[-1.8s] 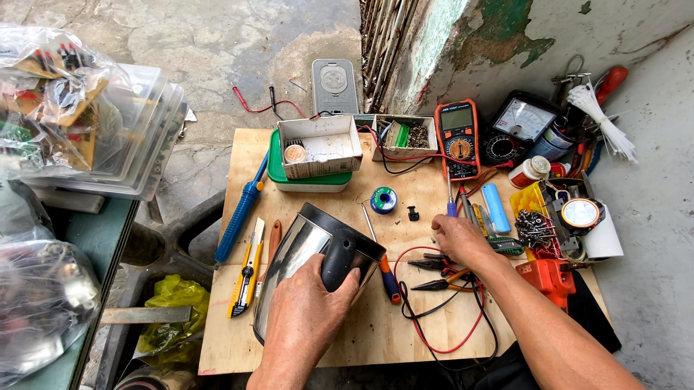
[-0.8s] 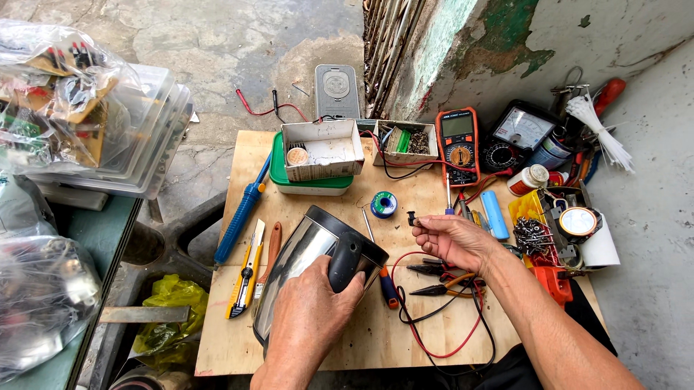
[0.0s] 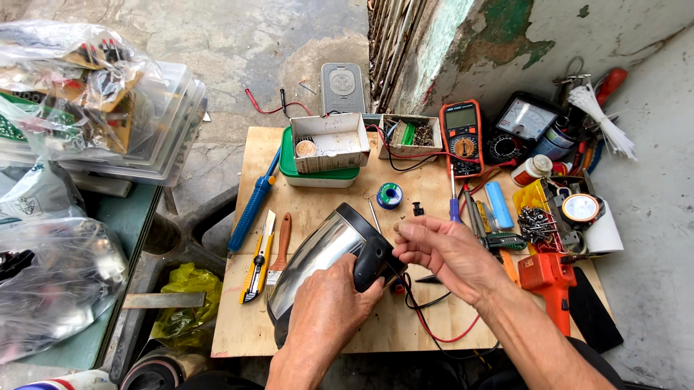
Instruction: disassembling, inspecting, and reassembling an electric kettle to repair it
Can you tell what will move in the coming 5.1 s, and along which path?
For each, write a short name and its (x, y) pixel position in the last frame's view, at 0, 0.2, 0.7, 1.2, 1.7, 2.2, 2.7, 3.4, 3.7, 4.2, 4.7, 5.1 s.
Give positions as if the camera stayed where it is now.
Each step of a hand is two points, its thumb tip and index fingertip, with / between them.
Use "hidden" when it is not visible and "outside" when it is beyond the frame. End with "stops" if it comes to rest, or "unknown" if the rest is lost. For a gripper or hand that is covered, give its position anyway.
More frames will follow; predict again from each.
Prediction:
steel electric kettle with black handle: (331, 265) (328, 269) (327, 273) (327, 273) (327, 274) (328, 267) (323, 262) (325, 284) (340, 280) (352, 280) (355, 289) (352, 287)
orange and blue screwdriver: (375, 217) (375, 217) (375, 217) (375, 217) (375, 217) (375, 217) (389, 258) (467, 230) (507, 213) (495, 230) (475, 250) (481, 255)
left hand: (380, 283)/(355, 285) (383, 283)/(356, 287) (384, 282)/(355, 289) (378, 285)/(356, 286) (371, 273)/(343, 282) (362, 244)/(333, 270) (363, 243)/(335, 270) (384, 283)/(349, 288) (385, 284)/(361, 270) (392, 271)/(364, 256) (403, 280)/(369, 266) (401, 278)/(368, 265)
right hand: (403, 230)/(397, 230) (398, 260)/(390, 249) (388, 259)/(385, 256) (397, 251)/(387, 246) (476, 248)/(472, 228) (426, 246)/(436, 269) (388, 283)/(407, 267) (474, 237)/(489, 242) (513, 185)/(509, 177) (495, 184)/(495, 174) (468, 204)/(467, 196) (480, 206)/(477, 199)

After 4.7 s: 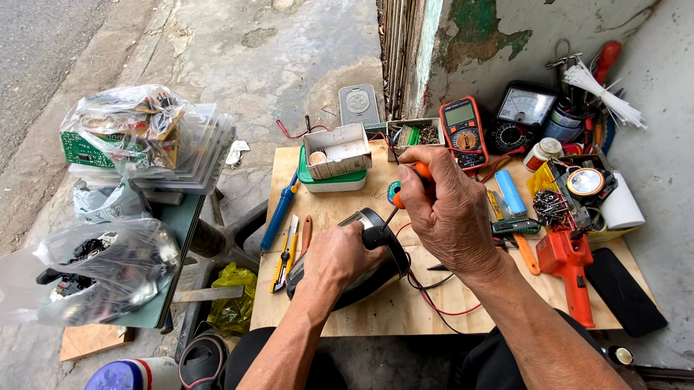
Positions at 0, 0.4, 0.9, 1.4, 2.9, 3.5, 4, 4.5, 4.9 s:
orange and blue screwdriver: (403, 196) (404, 197) (390, 195) hidden hidden (364, 187) stops
left hand: (389, 250)/(363, 243) (388, 249)/(362, 242) (383, 245)/(363, 238) (391, 236)/(367, 217) (376, 225)/(373, 226) (376, 223)/(372, 225) (376, 226)/(374, 224) stops
right hand: (406, 166)/(404, 159) (412, 165)/(410, 160) (380, 204)/(370, 171) (362, 197)/(337, 173) (352, 184)/(366, 169) (360, 185)/(351, 175) (371, 191)/(354, 172) (346, 198)/(358, 178) (347, 185)/(376, 175)

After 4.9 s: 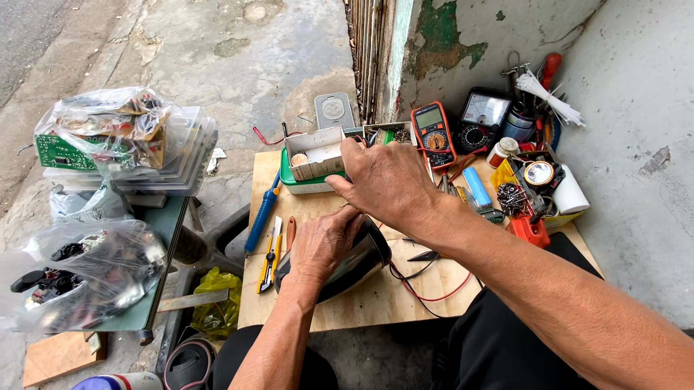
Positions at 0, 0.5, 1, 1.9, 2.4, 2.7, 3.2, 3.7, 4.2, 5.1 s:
orange and blue screwdriver: (351, 176) (350, 174) (357, 175) (363, 178) (364, 179) (363, 174) (364, 180) (363, 186) stops
left hand: (360, 219)/(356, 218) (361, 220)/(358, 218) (361, 218)/(360, 216) (368, 240)/(361, 217) stops
right hand: (331, 177)/(358, 166) (334, 181)/(347, 167) (343, 176)/(344, 162) (348, 185)/(348, 164) (345, 181)/(350, 165) (347, 174)/(360, 162) (352, 176)/(365, 163) (350, 175)/(355, 171) (353, 179)/(356, 170) (353, 175)/(350, 170)

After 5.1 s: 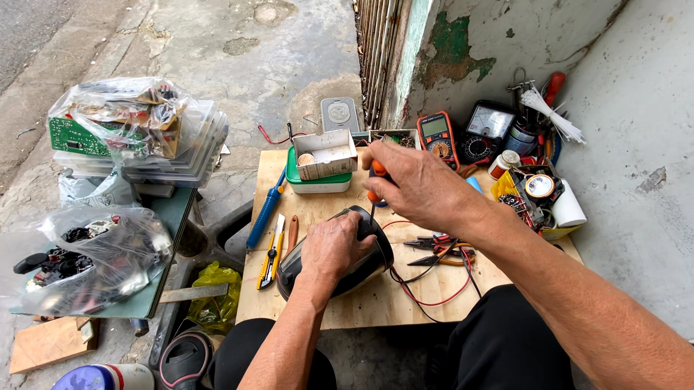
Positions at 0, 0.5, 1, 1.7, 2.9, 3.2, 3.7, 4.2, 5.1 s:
steel electric kettle with black handle: (337, 256) (336, 256) (335, 255) (339, 260) (301, 230) (320, 231) (325, 224) stops
orange and blue screwdriver: (375, 190) (377, 189) (379, 192) (384, 221) (451, 247) (446, 251) (438, 247) (400, 249) (400, 249)
clear plastic bag of black parts: (89, 258) (89, 258) (89, 258) (89, 258) (89, 258) (89, 258) (89, 258) (64, 262) (122, 250)
left hand: (370, 240)/(356, 222) (372, 242)/(358, 224) (370, 243)/(358, 224) (377, 253)/(358, 233) (342, 291)/(335, 289) (316, 302)/(323, 302) (365, 258)/(361, 270) (55, 290)/(51, 265) (121, 293)/(73, 269)
right hand: (367, 177)/(363, 172) (366, 181)/(364, 175) (372, 185)/(382, 169) (376, 205)/(385, 191) (456, 257)/(457, 241) (452, 263)/(455, 250) (438, 247)/(449, 245) (358, 227)/(353, 208) (146, 240)/(154, 207)

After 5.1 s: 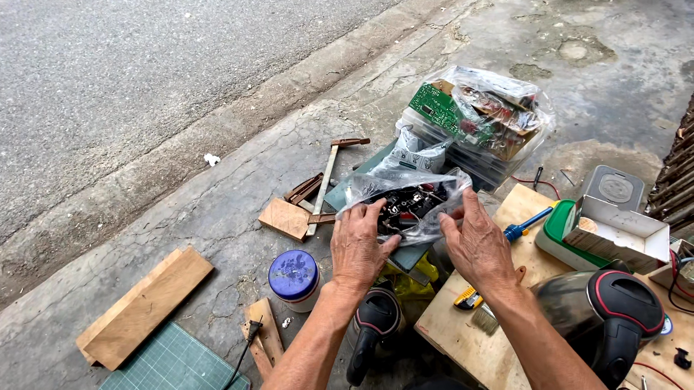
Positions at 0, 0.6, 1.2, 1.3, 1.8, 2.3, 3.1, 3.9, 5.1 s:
clear plastic bag of black parts: (407, 206) (418, 209) (411, 208) (404, 210) (513, 237) (511, 351) (504, 344) stops
pale blue printed iMask pouch: (415, 155) (415, 155) (415, 155) (415, 155) (415, 155) (415, 155) (415, 155) (422, 161) (522, 349)
left hand: (394, 239)/(383, 201) (434, 253)/(425, 249) (378, 191)/(355, 136) (360, 196)/(336, 161) (465, 165)/(468, 206) (476, 332)/(467, 307) (486, 175)/(497, 132) (429, 175)/(416, 161) outside/(526, 337)
right hand: (443, 215)/(458, 192) (473, 227)/(490, 188) (434, 191)/(494, 153) (431, 188)/(487, 149) (595, 213)/(572, 220) (555, 346)/(551, 319) (549, 317)/(563, 275) (530, 331)/(543, 292) (532, 352)/(520, 352)

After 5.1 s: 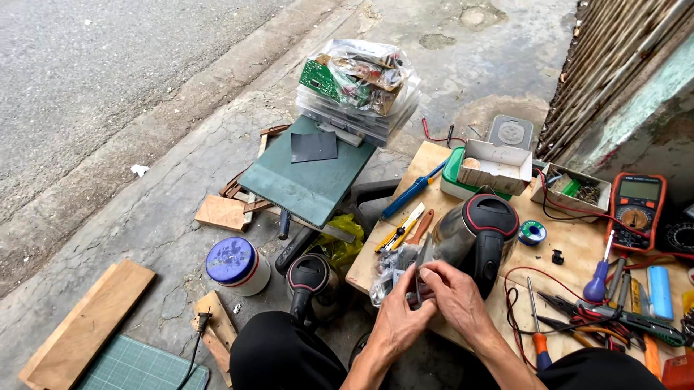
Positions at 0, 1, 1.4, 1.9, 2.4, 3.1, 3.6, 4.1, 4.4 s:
steel electric kettle with black handle: (475, 236) (475, 236) (475, 236) (475, 236) (484, 238) (502, 221) stops
clear plastic bag of black parts: (387, 284) (387, 284) (387, 284) (387, 284) (387, 284) (387, 284) (400, 301) (412, 275) (415, 279)
pale blue printed iMask pouch: (412, 271) (411, 268) (413, 277) (415, 277) (412, 274) (422, 264) (427, 273) (474, 281) (512, 283)
left hand: (432, 299)/(419, 262) (404, 277)/(409, 280) (397, 273)/(401, 268) (391, 269)/(394, 255) (390, 263)/(393, 251) (402, 261)/(404, 259) (380, 283)/(373, 287) (438, 289)/(434, 274) (440, 312)/(454, 273)
right hand: (423, 272)/(416, 276) (426, 281)/(425, 289) (433, 280)/(428, 285) (443, 278)/(442, 273) (470, 284)/(466, 279) (411, 268)/(412, 264) (435, 259)/(435, 248) (496, 281)/(486, 264) (538, 287)/(529, 267)

